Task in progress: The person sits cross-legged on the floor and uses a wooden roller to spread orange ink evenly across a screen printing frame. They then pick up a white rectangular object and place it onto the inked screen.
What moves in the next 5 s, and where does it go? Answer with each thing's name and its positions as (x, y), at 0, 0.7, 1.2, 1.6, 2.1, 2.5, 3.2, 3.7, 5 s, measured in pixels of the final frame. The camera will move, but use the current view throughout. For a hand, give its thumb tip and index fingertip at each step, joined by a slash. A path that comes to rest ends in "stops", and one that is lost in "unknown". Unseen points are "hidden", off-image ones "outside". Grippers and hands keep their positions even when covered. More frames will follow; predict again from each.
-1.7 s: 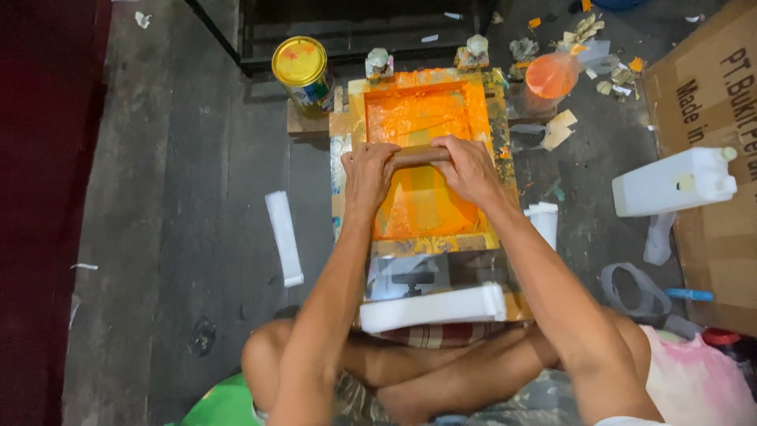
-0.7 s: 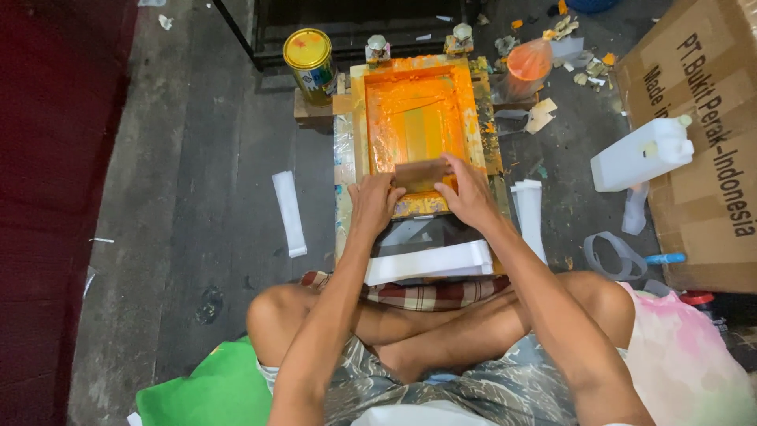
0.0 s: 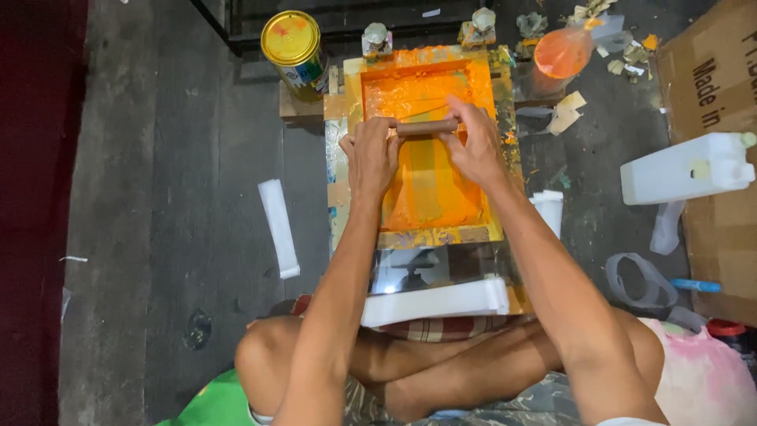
wooden squeegee: (426, 128) (425, 198) (431, 220) (432, 222) (432, 222) (434, 182) (425, 182) (429, 225) (418, 144)
left hand: (399, 137)/(395, 126) (397, 201)/(404, 187) (406, 231)/(401, 218) (398, 234)/(398, 218) (405, 233)/(403, 222) (406, 196)/(402, 186) (393, 186)/(402, 172) (403, 232)/(401, 221) (389, 151)/(392, 136)
right hand: (441, 134)/(446, 99) (450, 204)/(441, 193) (456, 235)/(451, 220) (456, 238)/(459, 234) (457, 240)/(456, 228) (454, 197)/(456, 171) (452, 186)/(443, 176) (452, 242)/(445, 215) (440, 141)/(436, 135)

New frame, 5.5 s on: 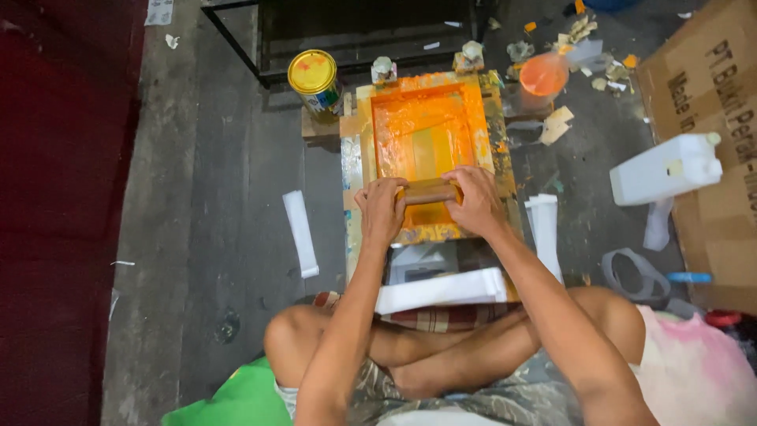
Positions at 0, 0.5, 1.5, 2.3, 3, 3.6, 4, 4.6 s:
wooden squeegee: (428, 193) (431, 214) (424, 144) (431, 215) (427, 180) (425, 152) (428, 195) (429, 204)
left hand: (401, 200)/(405, 185) (405, 226)/(405, 208) (403, 152)/(403, 136) (406, 223)/(406, 204) (409, 198)/(397, 172) (401, 154)/(407, 145) (399, 197)/(409, 187) (411, 222)/(402, 198)
right hand: (450, 198)/(444, 180) (454, 224)/(450, 199) (440, 151)/(439, 133) (453, 217)/(449, 208) (447, 191)/(450, 159) (447, 155)/(440, 146) (450, 195)/(446, 189) (450, 214)/(450, 188)

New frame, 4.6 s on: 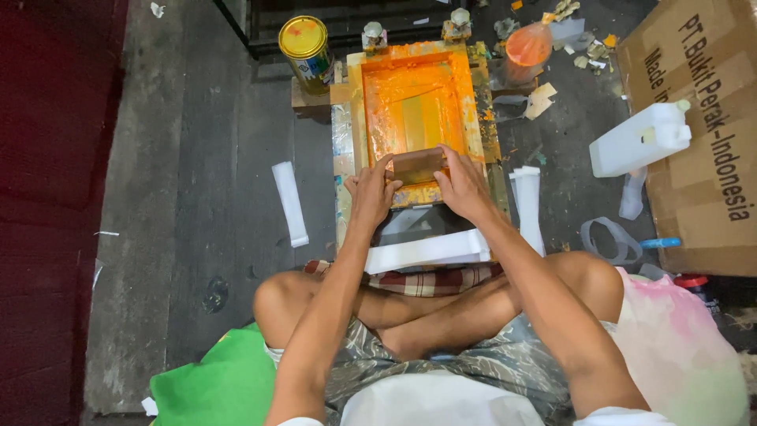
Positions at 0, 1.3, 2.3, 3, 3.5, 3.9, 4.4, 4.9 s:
wooden squeegee: (418, 163) (415, 141) (414, 146) (412, 117) (415, 166) (417, 166) (412, 127) (412, 120)
left hand: (400, 182)/(390, 158) (390, 146)/(396, 133) (396, 165)/(386, 139) (387, 122)/(392, 112) (390, 173)/(392, 157) (398, 184)/(392, 162) (394, 146)/(383, 120) (387, 124)/(394, 114)
right hand: (437, 173)/(437, 147) (434, 140)/(429, 135) (432, 159)/(436, 127) (429, 117)/(424, 110) (437, 166)/(430, 162) (435, 177)/(436, 149) (428, 142)/(435, 106) (430, 117)/(422, 110)

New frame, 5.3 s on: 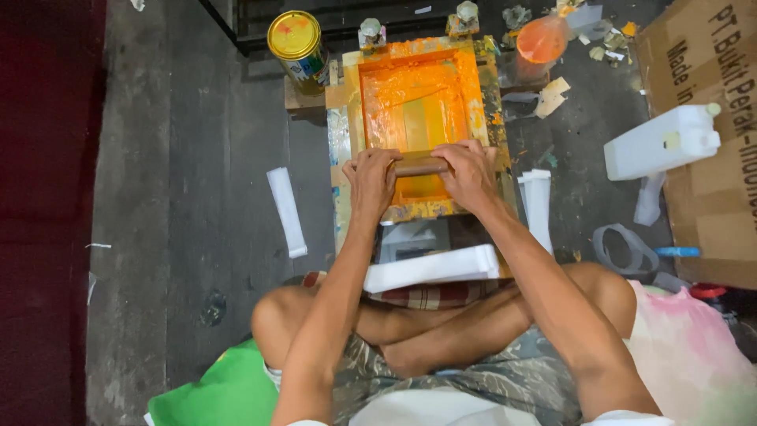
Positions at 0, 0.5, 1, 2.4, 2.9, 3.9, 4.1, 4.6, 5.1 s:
wooden squeegee: (420, 166) (421, 183) (420, 147) (424, 188) (419, 149) (419, 168) (423, 190) (421, 170) (415, 114)
left hand: (391, 169)/(399, 158) (399, 200)/(395, 180) (401, 164)/(388, 137) (401, 202)/(398, 177) (399, 169)/(388, 141) (392, 173)/(401, 160) (394, 193)/(402, 181) (402, 191)/(387, 160) (399, 134)/(385, 105)
right hand: (441, 160)/(431, 163) (439, 193)/(440, 168) (439, 162)/(444, 125) (446, 196)/(442, 173) (438, 160)/(443, 127) (444, 166)/(433, 161) (445, 187)/(435, 185) (442, 184)/(446, 148) (437, 128)/(445, 89)

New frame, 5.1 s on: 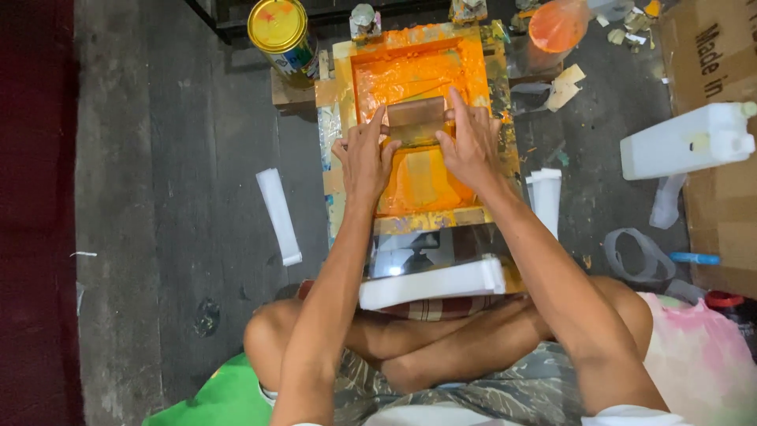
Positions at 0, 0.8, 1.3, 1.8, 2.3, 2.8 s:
wooden squeegee: (416, 118) (421, 193) (421, 189) (416, 132) (417, 141) (422, 202)
left hand: (398, 140)/(382, 108) (391, 199)/(393, 181) (401, 209)/(387, 178) (395, 154)/(380, 122) (389, 146)/(395, 140) (393, 206)/(399, 187)
right hand: (440, 134)/(450, 91) (449, 194)/(447, 196) (443, 204)/(447, 166) (437, 147)/(442, 108) (441, 141)/(440, 138) (447, 204)/(446, 198)

